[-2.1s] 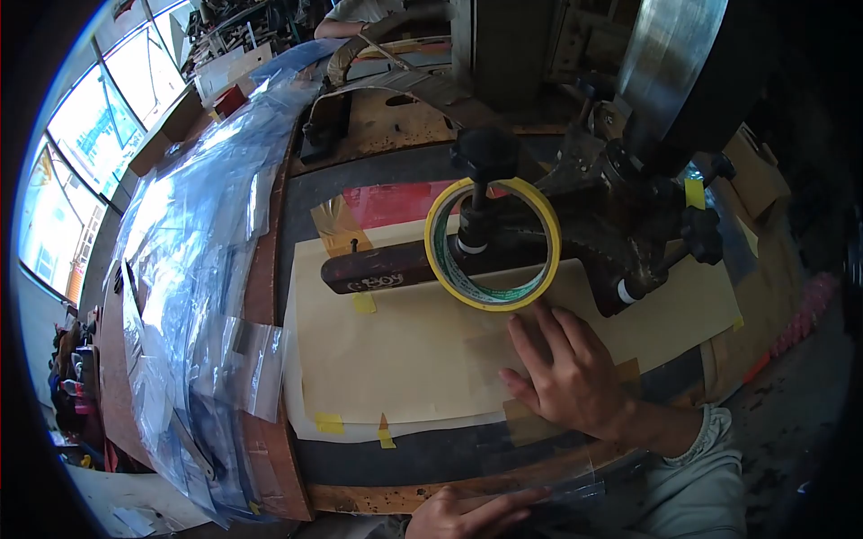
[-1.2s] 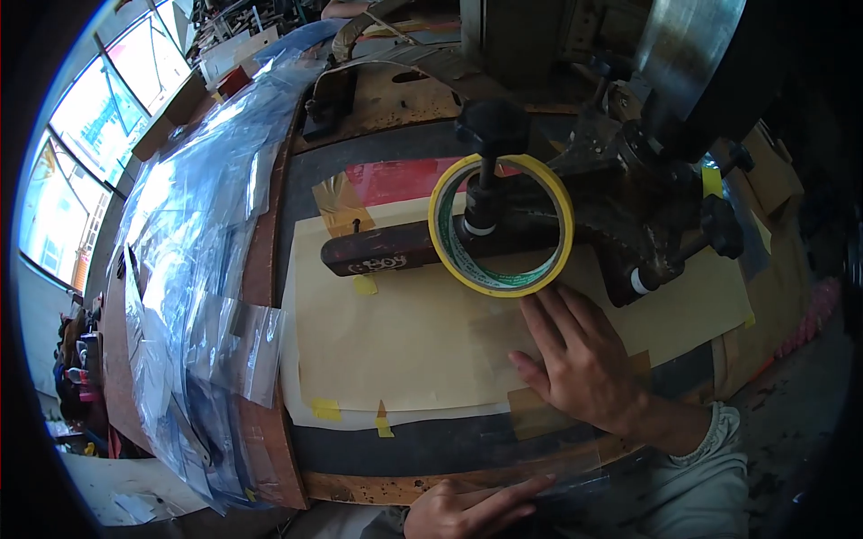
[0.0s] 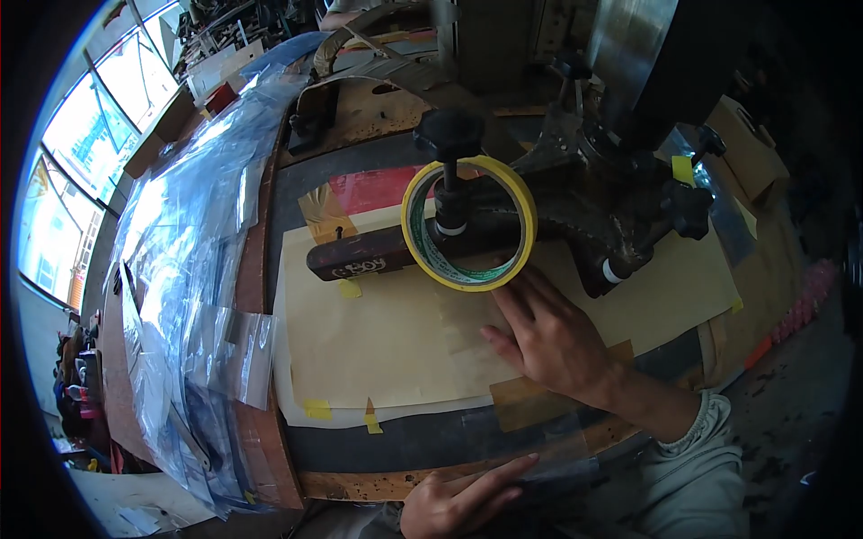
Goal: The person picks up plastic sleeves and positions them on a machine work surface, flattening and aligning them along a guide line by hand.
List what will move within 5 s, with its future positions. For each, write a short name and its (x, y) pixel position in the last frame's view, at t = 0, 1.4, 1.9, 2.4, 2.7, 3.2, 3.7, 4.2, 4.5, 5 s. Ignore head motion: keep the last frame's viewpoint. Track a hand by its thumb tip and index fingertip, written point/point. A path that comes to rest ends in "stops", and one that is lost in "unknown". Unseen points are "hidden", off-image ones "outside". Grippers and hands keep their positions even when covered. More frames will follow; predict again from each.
right hand: (487, 334)/(500, 273) (491, 333)/(493, 281) (491, 332)/(495, 282) (491, 332)/(495, 284) (492, 335)/(495, 290) (491, 345)/(495, 304) (488, 339)/(493, 298) (487, 335)/(491, 289) stops

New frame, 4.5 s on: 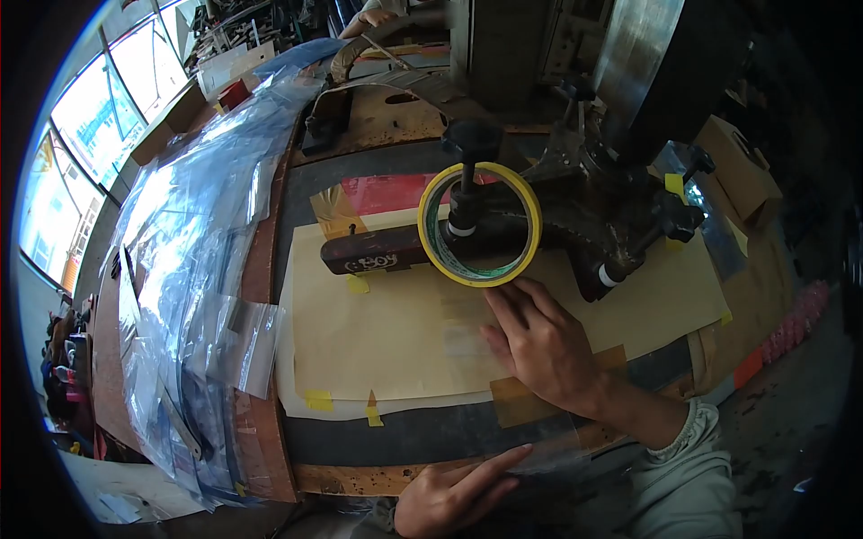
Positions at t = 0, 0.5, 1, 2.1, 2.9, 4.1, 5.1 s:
clear plastic sleeve: (516, 424) (516, 424) (517, 424) (522, 465) (508, 475) stops
left hand: (516, 478)/(528, 444) (515, 479)/(529, 445) (517, 486)/(531, 444) (503, 459)/(510, 436) (498, 442)/(500, 421) (500, 448)/(505, 428) (501, 449)/(503, 430)
right hand: (488, 332)/(495, 288) (488, 333)/(495, 286) (489, 333)/(496, 284) (492, 394)/(491, 352) (519, 410)/(513, 390) stops

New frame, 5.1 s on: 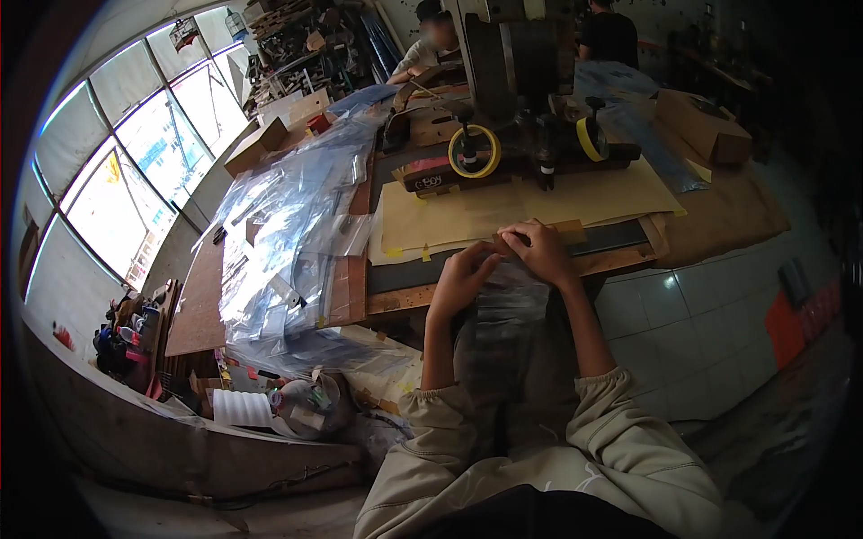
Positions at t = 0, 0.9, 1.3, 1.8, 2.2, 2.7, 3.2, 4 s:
clear plastic sleeve: (511, 300) (511, 299) (512, 300) (512, 284) (523, 328) (526, 327) (524, 336) (528, 351)
left hand: (497, 257)/(499, 251) (497, 258)/(498, 251) (499, 272)/(506, 256) (490, 267)/(501, 257) (504, 344)/(518, 337) (514, 329)/(501, 306) (509, 376)/(481, 328) (513, 365)/(508, 366)
right hand: (505, 235)/(503, 232) (505, 235)/(502, 232) (510, 233)/(507, 228) (497, 239)/(498, 229) (516, 301)/(515, 280) (543, 307)/(542, 274) (527, 251)/(533, 239) (521, 287)/(523, 267)

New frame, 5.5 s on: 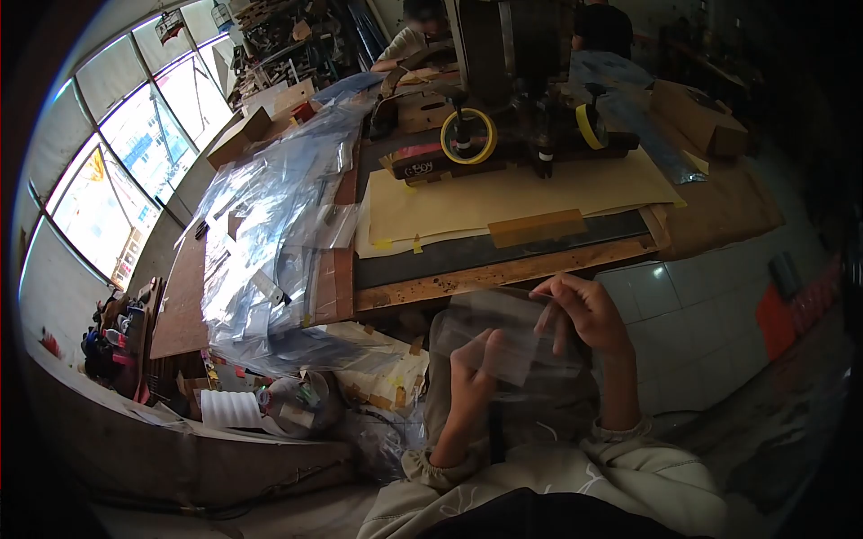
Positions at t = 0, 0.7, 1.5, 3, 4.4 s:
clear plastic sleeve: (506, 344) (511, 333) (555, 375) (531, 318) (531, 319)
left hand: (496, 333)/(508, 352) (510, 321)/(515, 338) (532, 418)/(530, 409) (523, 340)/(482, 284) (522, 342)/(482, 286)
right hand: (555, 285)/(534, 297) (565, 266)/(541, 285) (572, 303)/(527, 299) (509, 226)/(506, 210) (509, 226)/(501, 212)

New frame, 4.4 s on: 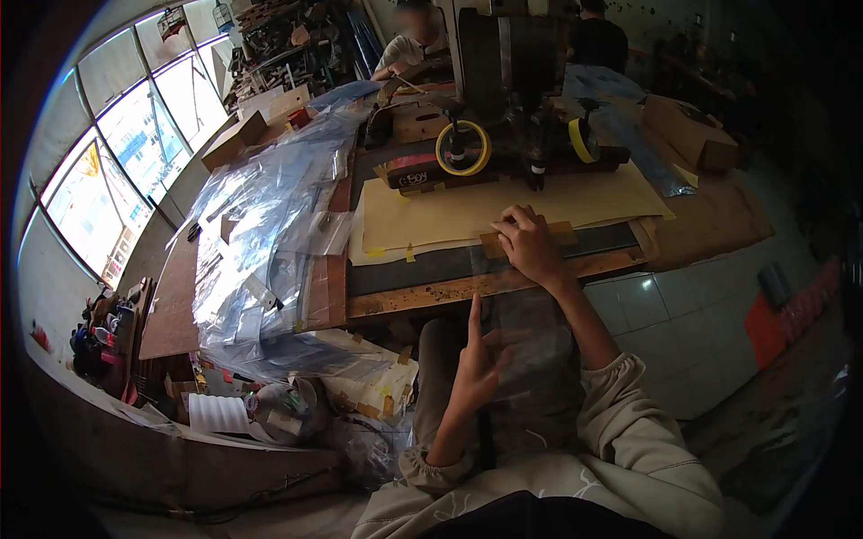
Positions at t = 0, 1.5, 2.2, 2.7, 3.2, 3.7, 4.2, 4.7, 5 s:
right hand: (501, 237)/(494, 223) (501, 238)/(481, 228) (502, 240)/(482, 229) (504, 240)/(480, 223) (503, 239)/(482, 228) (502, 239)/(480, 227) (504, 241)/(489, 235) (493, 239)/(495, 233) (494, 249)/(492, 244)

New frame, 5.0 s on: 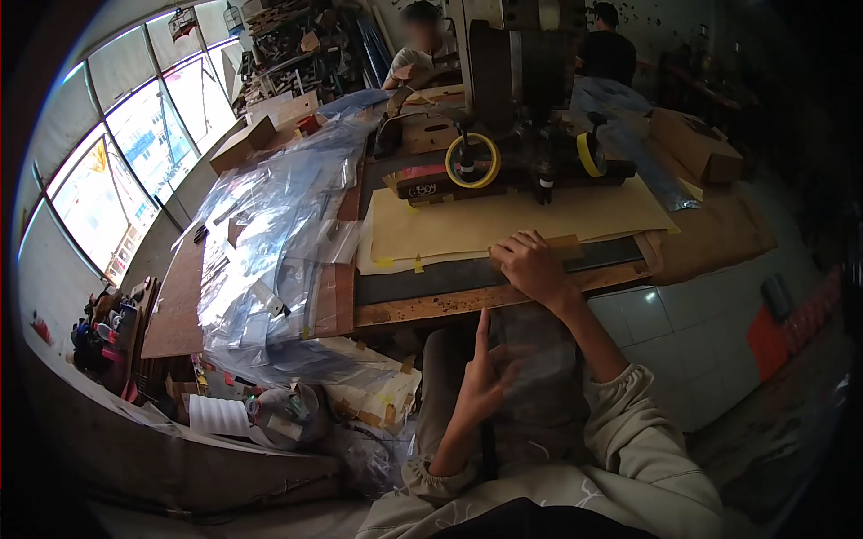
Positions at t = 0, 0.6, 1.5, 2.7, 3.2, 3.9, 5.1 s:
clear plastic sleeve: (530, 338) (531, 334) (535, 339) (515, 306) (510, 301) (510, 289) (507, 283)
left hand: (516, 364)/(480, 310) (517, 363)/(496, 308) (523, 360)/(514, 315) (503, 304)/(483, 264) (500, 289)/(492, 255) (494, 284)/(492, 272) (496, 276)/(497, 257)
right hand: (502, 262)/(500, 257) (515, 261)/(527, 248) (518, 323)/(527, 315) (506, 247)/(505, 254) (494, 252)/(488, 235) (487, 246)/(483, 226) (476, 235)/(480, 212)

